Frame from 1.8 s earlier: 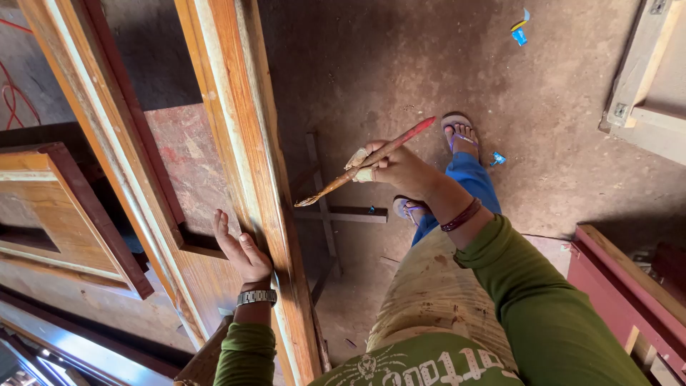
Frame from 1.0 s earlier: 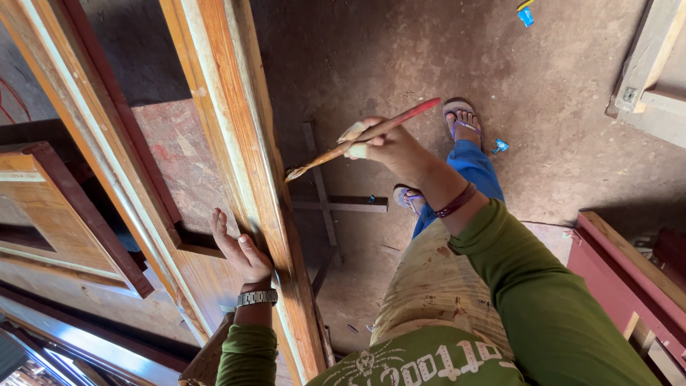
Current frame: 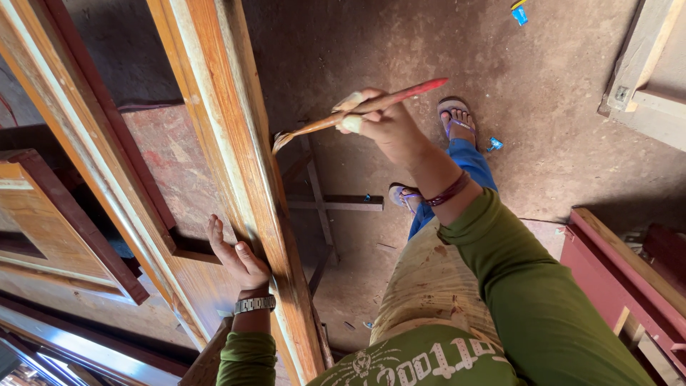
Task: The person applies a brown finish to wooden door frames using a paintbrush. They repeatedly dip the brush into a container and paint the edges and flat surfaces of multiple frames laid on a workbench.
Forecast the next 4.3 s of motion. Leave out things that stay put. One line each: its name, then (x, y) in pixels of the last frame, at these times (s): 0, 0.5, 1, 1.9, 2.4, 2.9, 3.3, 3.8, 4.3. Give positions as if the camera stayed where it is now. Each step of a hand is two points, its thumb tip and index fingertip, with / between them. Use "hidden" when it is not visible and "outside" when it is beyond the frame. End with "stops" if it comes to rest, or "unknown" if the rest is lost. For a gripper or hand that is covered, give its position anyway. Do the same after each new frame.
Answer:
red-handled paintbrush: (359, 109) (348, 123) (353, 70) outside outside outside (346, 39) (340, 48) (323, 95)
right hand: (349, 123)/(344, 113) (335, 144)/(326, 137) (333, 86)/(329, 73) outside unknown

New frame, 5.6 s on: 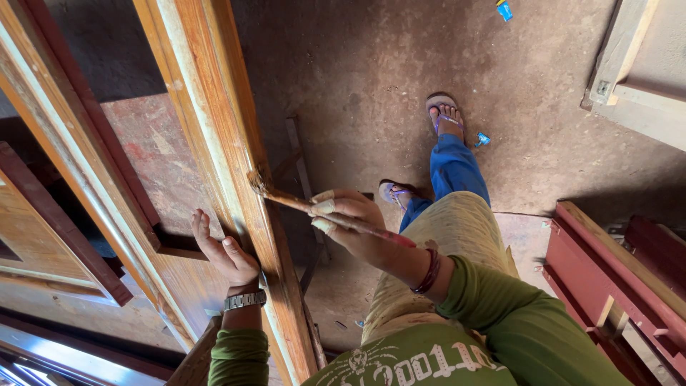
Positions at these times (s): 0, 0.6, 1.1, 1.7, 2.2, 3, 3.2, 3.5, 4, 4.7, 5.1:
red-handled paintbrush: (333, 214) (379, 213) (354, 165) (368, 169) (366, 164) (323, 107) (315, 69) outside outside outside (273, 28)
left hand: (225, 238)/(203, 214) (224, 238)/(201, 215) (225, 239)/(203, 216) (225, 238)/(203, 215) (225, 238)/(202, 215) (216, 238)/(193, 216) stops
right hand: (314, 224)/(315, 212) (361, 223)/(362, 216) (335, 178)/(339, 171) (356, 175)/(358, 167) (353, 166)/(357, 157) (295, 124)/(296, 107) (282, 86)/(282, 66) (257, 5)/outside outside outside (244, 31)/(227, 8)

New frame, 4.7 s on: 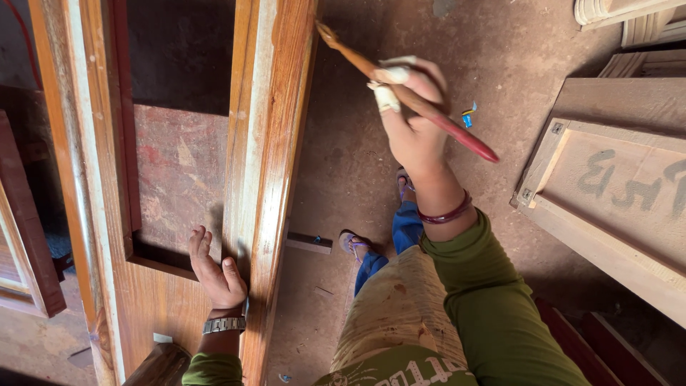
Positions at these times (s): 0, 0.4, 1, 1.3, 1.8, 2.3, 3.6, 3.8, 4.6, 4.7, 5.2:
red-handled paintbrush: (406, 94) (376, 114) (412, 204) (426, 208) (433, 222) (405, 325) outside outside outside outside outside
right hand: (378, 86)/(381, 72) (350, 108)/(352, 94) (388, 209)/(393, 202) (402, 214)/(406, 206) (411, 226)/(413, 219) (385, 327)/(388, 314) outside outside outside outside outside

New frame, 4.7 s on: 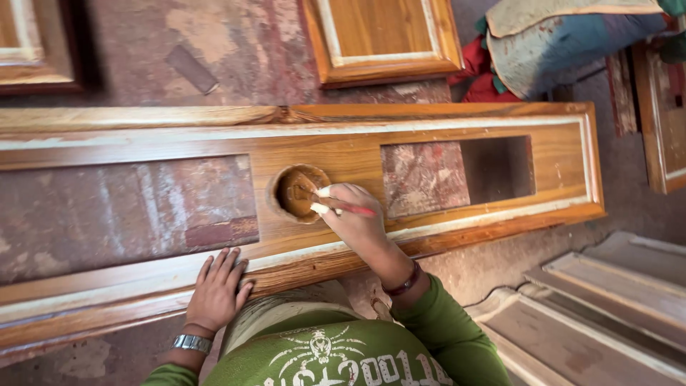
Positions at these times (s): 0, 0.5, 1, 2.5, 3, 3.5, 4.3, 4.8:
red-handled paintbrush: (336, 203) (366, 192) (399, 209) (218, 226) (243, 239) (245, 238) (377, 240) (398, 264)
left hand: (250, 283)/(244, 258) (250, 282)/(243, 260) (174, 304)/(164, 288) (37, 276)/(35, 276) (37, 273)/(35, 280) (47, 286)/(43, 286) (61, 261)/(61, 256) (69, 217)/(68, 209)
right hand: (320, 208)/(324, 195) (343, 202)/(347, 196) (370, 212)/(376, 202) (244, 229)/(228, 222) (265, 241)/(256, 235) (268, 239)/(256, 230) (369, 234)/(371, 225) (379, 252)/(387, 243)

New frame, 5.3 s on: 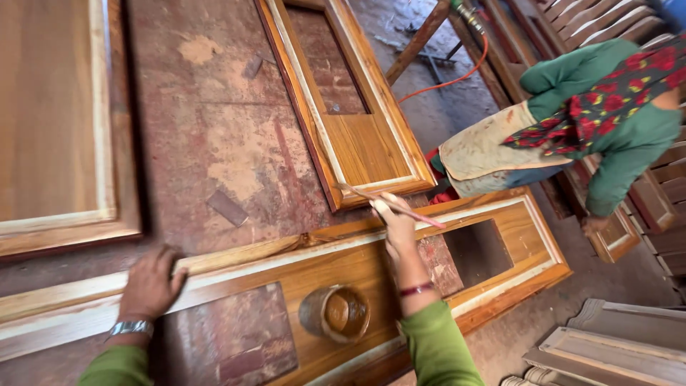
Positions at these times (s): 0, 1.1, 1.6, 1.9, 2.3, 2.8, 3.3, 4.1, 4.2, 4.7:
red-handled paintbrush: (391, 206) (358, 169) (360, 185) (366, 197) (351, 171) (359, 197) (371, 222) (355, 186) (358, 194) (371, 228)
right hand: (379, 204)/(381, 196) (347, 168)/(351, 163) (350, 185)/(353, 180) (355, 194)/(357, 189) (342, 172)/(345, 166) (351, 199)/(354, 194) (361, 224)/(364, 216) (347, 189)/(350, 185) (351, 197)/(353, 193) (362, 229)/(365, 222)

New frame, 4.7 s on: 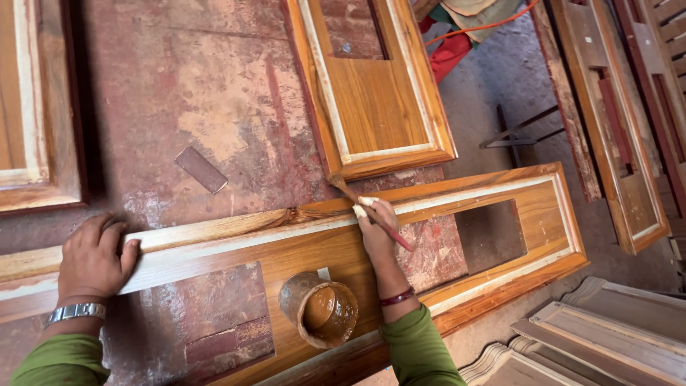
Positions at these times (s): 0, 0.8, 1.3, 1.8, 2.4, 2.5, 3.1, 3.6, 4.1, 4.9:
red-handled paintbrush: (371, 212) (389, 215) (433, 160) (404, 148) (418, 148) (426, 147) (452, 145) (471, 141) (481, 148) (418, 157)
left hand: (135, 239)/(123, 227) (129, 242)/(118, 235) (128, 242)/(117, 237) (128, 244)/(116, 238) (124, 244)/(113, 239) stops
right hand: (360, 213)/(364, 205) (386, 209)/(385, 204) (419, 156)/(418, 154) (388, 150)/(389, 151) (401, 151)/(404, 152) (409, 149)/(412, 151) (436, 145)/(439, 147) (454, 143)/(457, 145) (465, 146)/(467, 142) (404, 159)/(402, 155)

